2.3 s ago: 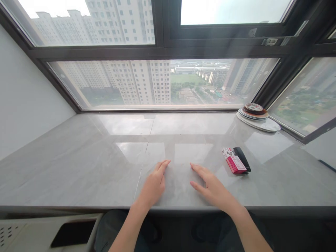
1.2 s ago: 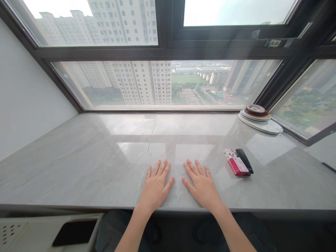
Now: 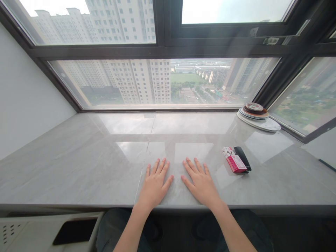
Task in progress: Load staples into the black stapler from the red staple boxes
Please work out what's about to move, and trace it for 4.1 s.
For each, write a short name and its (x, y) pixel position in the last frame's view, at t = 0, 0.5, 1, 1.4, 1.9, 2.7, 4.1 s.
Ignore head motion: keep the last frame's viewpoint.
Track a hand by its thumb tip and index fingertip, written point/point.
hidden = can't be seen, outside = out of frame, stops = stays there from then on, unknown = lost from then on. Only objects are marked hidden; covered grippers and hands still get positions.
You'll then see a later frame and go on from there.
black stapler: (243, 158) (243, 158) (234, 158) (183, 161) (192, 166) (190, 166) (186, 165)
small white staple box: (228, 151) (228, 151) (220, 151) (175, 153) (163, 154) (162, 151) (162, 151)
red staple box: (237, 162) (237, 162) (228, 162) (176, 165) (162, 166) (137, 170) (135, 172)
right hand: (184, 177)/(184, 162) (212, 161)/(212, 148) (233, 157)/(230, 158) (183, 159)/(182, 159) (193, 163)/(191, 160) (191, 165)/(191, 160) (204, 154)/(197, 156)

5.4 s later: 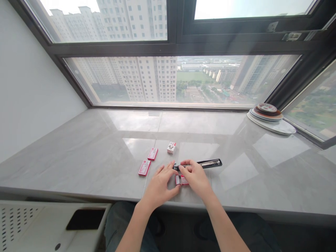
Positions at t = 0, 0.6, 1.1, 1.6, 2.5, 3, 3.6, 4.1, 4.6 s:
black stapler: (199, 165) (197, 165) (197, 165) (198, 166) (183, 164) (186, 162) (196, 166) (164, 163) (146, 156)
small white staple box: (171, 147) (171, 147) (171, 147) (171, 147) (171, 147) (171, 147) (173, 146) (160, 154) (141, 148)
red staple box: (153, 153) (153, 153) (153, 153) (153, 153) (153, 153) (153, 153) (164, 146) (153, 153) (136, 147)
red staple box: (181, 180) (182, 180) (186, 179) (189, 179) (191, 181) (152, 168) hidden hidden hidden
left hand: (178, 186)/(181, 176) (177, 185)/(180, 177) (177, 176)/(173, 182) (181, 175)/(182, 172) (191, 186)/(191, 179) (157, 167)/(153, 165) (173, 156)/(172, 145) (158, 165)/(159, 155) (140, 156)/(142, 149)
right hand: (180, 166)/(180, 166) (183, 181)/(183, 183) (197, 178)/(198, 185) (211, 174)/(212, 174) (182, 165)/(184, 162) (186, 164)/(187, 162) (196, 162)/(194, 165) (164, 166)/(162, 159) (143, 170)/(147, 153)

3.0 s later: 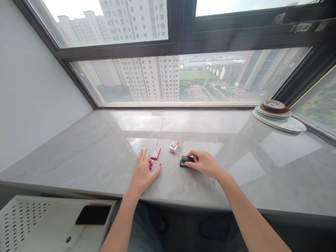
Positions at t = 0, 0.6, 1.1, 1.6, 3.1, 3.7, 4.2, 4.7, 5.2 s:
black stapler: (187, 162) (198, 166) (166, 162) (148, 156) stops
small white staple box: (174, 146) (174, 145) (161, 153) (144, 148) stops
red staple box: (155, 153) (166, 146) (155, 152) (139, 146) stops
red staple box: (154, 167) hidden hidden hidden (140, 161) stops
left hand: (159, 166)/(155, 164) (175, 155)/(174, 145) (160, 164)/(161, 154) (142, 156)/(145, 148) (184, 177)/(185, 162) stops
right hand: (187, 163)/(189, 161) (197, 162)/(196, 164) (165, 165)/(164, 158) (146, 169)/(150, 152) (193, 176)/(192, 162) unknown

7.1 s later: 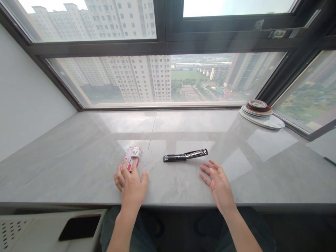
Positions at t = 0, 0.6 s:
red staple box: (133, 164) (180, 175)
left hand: (146, 171)/(140, 161) (178, 180)/(179, 168)
right hand: (212, 168)/(209, 162) (185, 172)/(188, 178)

